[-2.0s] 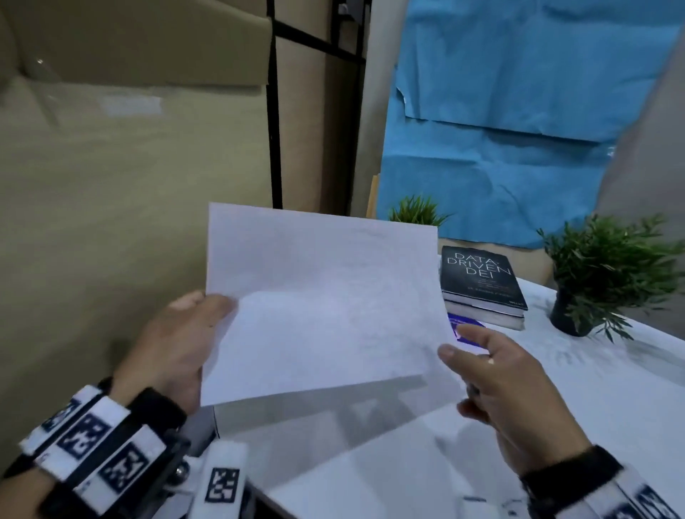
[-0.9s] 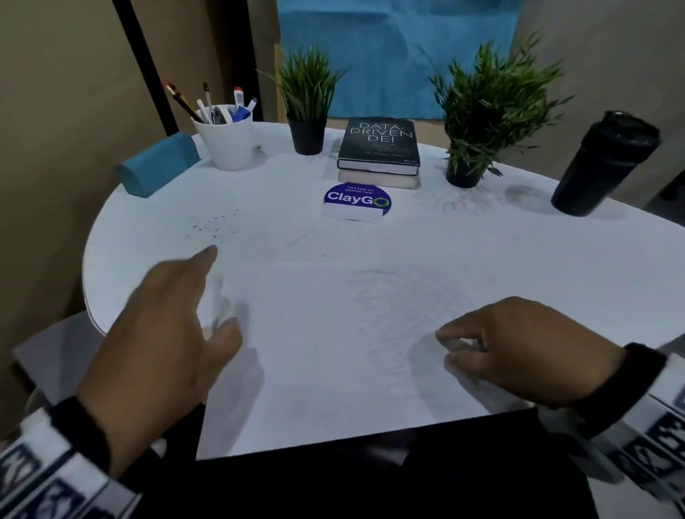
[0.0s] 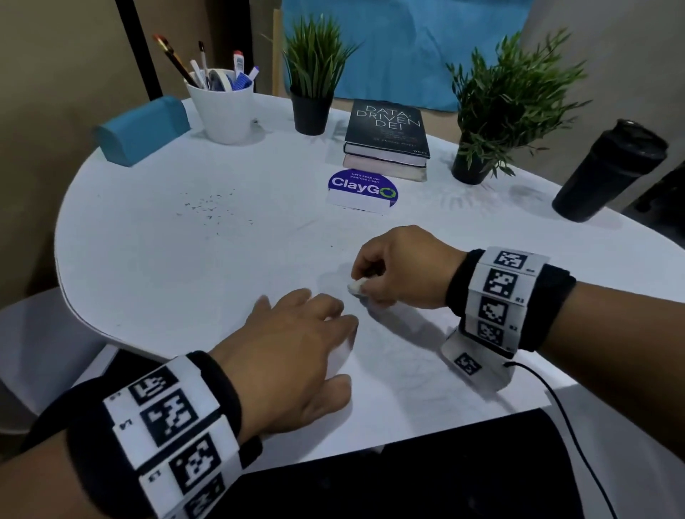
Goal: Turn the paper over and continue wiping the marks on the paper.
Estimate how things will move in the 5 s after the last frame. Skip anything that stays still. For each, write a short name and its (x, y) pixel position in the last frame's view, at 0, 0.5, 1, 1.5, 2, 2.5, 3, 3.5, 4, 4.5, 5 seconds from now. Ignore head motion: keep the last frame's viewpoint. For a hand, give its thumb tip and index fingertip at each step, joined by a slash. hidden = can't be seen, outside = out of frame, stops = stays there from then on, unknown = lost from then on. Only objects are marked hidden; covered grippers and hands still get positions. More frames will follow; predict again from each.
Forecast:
white sheet of paper with faint pencil marks: (369, 348) (365, 347) (358, 330) (357, 320) (354, 319) (355, 313) (352, 313) (354, 315) (350, 313) (344, 311) (345, 307)
small white eraser: (356, 287) (349, 288) (347, 273) (353, 253) (341, 269) (363, 249) (348, 281) (372, 256) (367, 259) (350, 300) (377, 260)
left hand: (357, 379)/(360, 325) (351, 377)/(358, 323) (344, 364)/(352, 294) (344, 363)/(351, 293) (344, 342)/(351, 294) (340, 351)/(350, 289) (340, 350)/(350, 290) (340, 351)/(350, 290) (336, 349)/(346, 283) (339, 350)/(353, 296) (339, 350)/(351, 294)
right hand: (352, 284)/(358, 280) (351, 280)/(354, 282) (351, 267)/(350, 268) (353, 251)/(359, 252) (345, 265)/(346, 267) (366, 249)/(365, 250) (355, 272)/(353, 276) (372, 254)/(374, 256) (370, 258)/(373, 262) (353, 294)/(349, 294) (378, 261)/(377, 260)

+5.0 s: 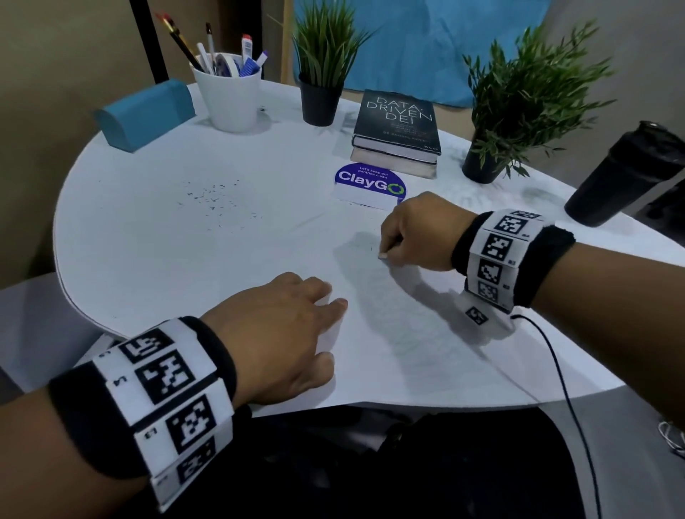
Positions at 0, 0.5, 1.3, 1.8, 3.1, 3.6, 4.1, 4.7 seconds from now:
white sheet of paper with faint pencil marks: (348, 305) (340, 298) (341, 297) (338, 294) (335, 294) (338, 295) (337, 299) (336, 293)
small white eraser: (382, 257) (354, 305) (379, 277) (361, 298) (371, 301) (382, 300) (368, 319) (391, 292)
left hand: (340, 350)/(354, 291) (337, 350)/(353, 292) (340, 352)/(354, 291) (343, 375)/(347, 333) (357, 375)/(365, 316) (360, 381)/(365, 315) (340, 395)/(384, 332) (328, 389)/(379, 335)
right hand: (383, 258)/(382, 258) (359, 301)/(354, 300) (381, 278)/(377, 278) (367, 293)/(360, 294) (374, 298)/(373, 298) (381, 305)/(380, 303) (373, 314)/(368, 315) (393, 290)/(390, 291)

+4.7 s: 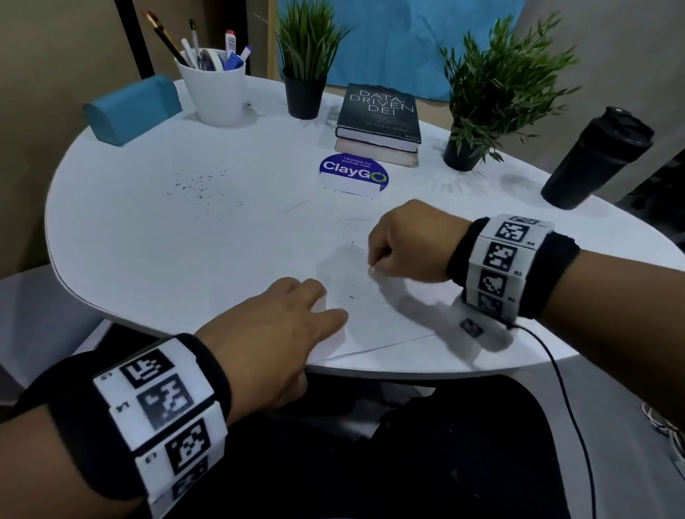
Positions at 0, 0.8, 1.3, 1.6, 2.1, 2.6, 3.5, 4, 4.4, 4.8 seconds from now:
small white eraser: (372, 270) (354, 304) (381, 262) (375, 277) (358, 312) (388, 273) (378, 284) (369, 297) (367, 319) (388, 298)
left hand: (313, 358)/(361, 308) (283, 362)/(313, 339) (284, 357)/(317, 333) (299, 354)/(335, 313) (294, 362)/(332, 346) (292, 360)/(328, 359) (296, 371)/(329, 364) (322, 348)/(346, 340) (328, 356)/(338, 366) (317, 361)/(334, 371)
right hand: (375, 268)/(372, 269) (357, 299)/(354, 298) (385, 264)/(379, 266) (378, 274)/(378, 277) (362, 307)/(356, 308) (390, 274)/(386, 275) (380, 286)/(373, 287) (375, 292)/(366, 293) (369, 314)/(365, 314) (389, 296)/(384, 299)

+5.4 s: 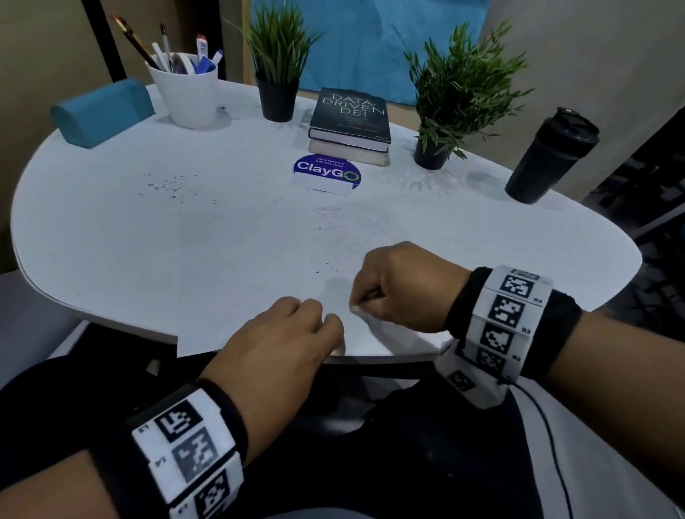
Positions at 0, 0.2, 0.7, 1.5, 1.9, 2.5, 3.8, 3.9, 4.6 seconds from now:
small white eraser: (354, 308) (396, 298) (354, 310) (354, 301) (360, 298) (334, 300) (410, 297) (376, 288) (398, 294)
left hand: (282, 361)/(317, 355) (284, 348)/(315, 340) (280, 346)/(318, 348) (277, 359)/(317, 343) (283, 351)/(314, 349) (293, 354)/(322, 355) (275, 356)/(309, 351) (276, 355)/(310, 351) (289, 343)/(317, 323)
right hand: (361, 305)/(350, 307) (401, 294)/(391, 298) (366, 309)/(353, 313) (364, 296)/(353, 298) (368, 296)/(359, 299) (342, 296)/(330, 298) (410, 295)/(405, 298) (381, 284)/(373, 285) (405, 292)/(402, 299)

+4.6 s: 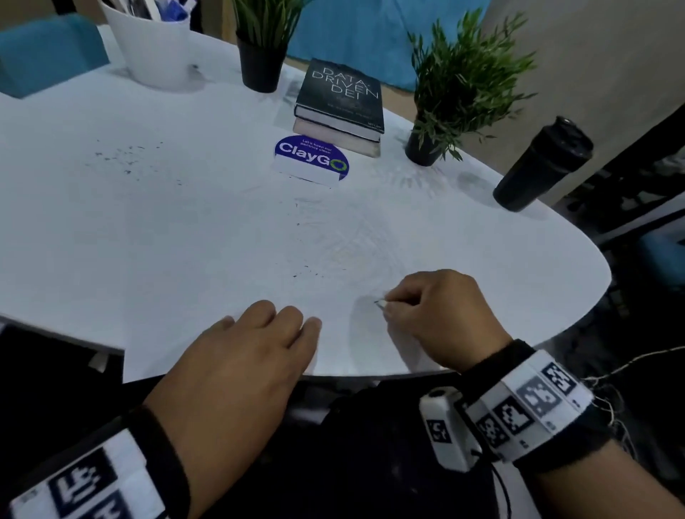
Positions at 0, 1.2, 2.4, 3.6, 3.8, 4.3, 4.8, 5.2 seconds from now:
small white eraser: (381, 304) (373, 298) (329, 300) (319, 271) (321, 245) (312, 246) (310, 212) (306, 211)
left hand: (258, 362)/(291, 333) (268, 359)/(297, 327) (251, 380)/(289, 340) (252, 386)/(290, 349) (254, 387)/(291, 346) (279, 393)/(296, 338) (273, 368)/(295, 328) (273, 335)/(291, 336)
right hand: (389, 302)/(385, 309) (382, 293)/(387, 302) (335, 299)/(335, 298) (319, 270)/(322, 265) (324, 243)/(326, 242) (313, 247)/(316, 242) (312, 213)/(313, 211) (307, 211)/(310, 210)

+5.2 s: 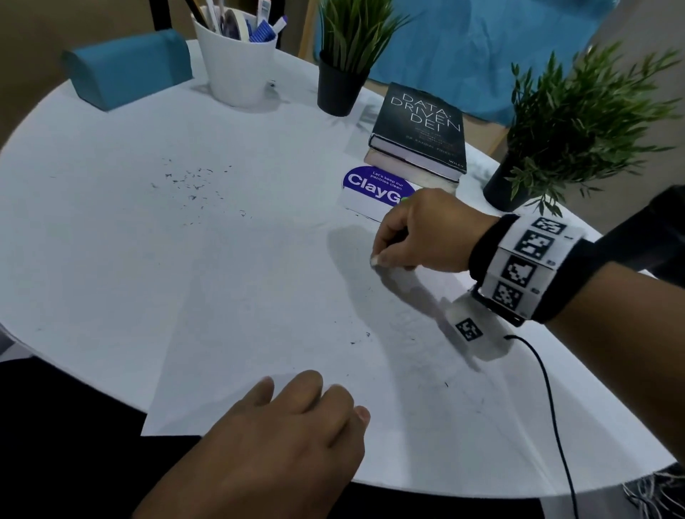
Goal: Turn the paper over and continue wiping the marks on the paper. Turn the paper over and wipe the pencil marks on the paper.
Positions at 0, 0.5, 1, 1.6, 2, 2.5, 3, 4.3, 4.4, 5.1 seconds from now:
white sheet of paper with faint pencil marks: (323, 325) (322, 314) (295, 319) (262, 327) (250, 253) (193, 116) outside outside outside (572, 288)
small white eraser: (375, 261) (454, 184) hidden hidden hidden hidden hidden hidden hidden hidden
left hand: (326, 423)/(342, 416) (284, 488)/(329, 424) (144, 371)/(87, 350) (119, 317)/(130, 291) (95, 232)/(95, 215) outside/(3, 8) outside outside outside outside/(246, 480)
right hand: (375, 262)/(379, 261) (450, 191)/(446, 181) (436, 305)/(448, 311) (399, 337)/(405, 317) (384, 256)/(402, 226) (356, 164)/(377, 160) (391, 13)/(397, 25) (192, 67)/(230, 95) (207, 133)/(236, 176) (682, 260)/outside

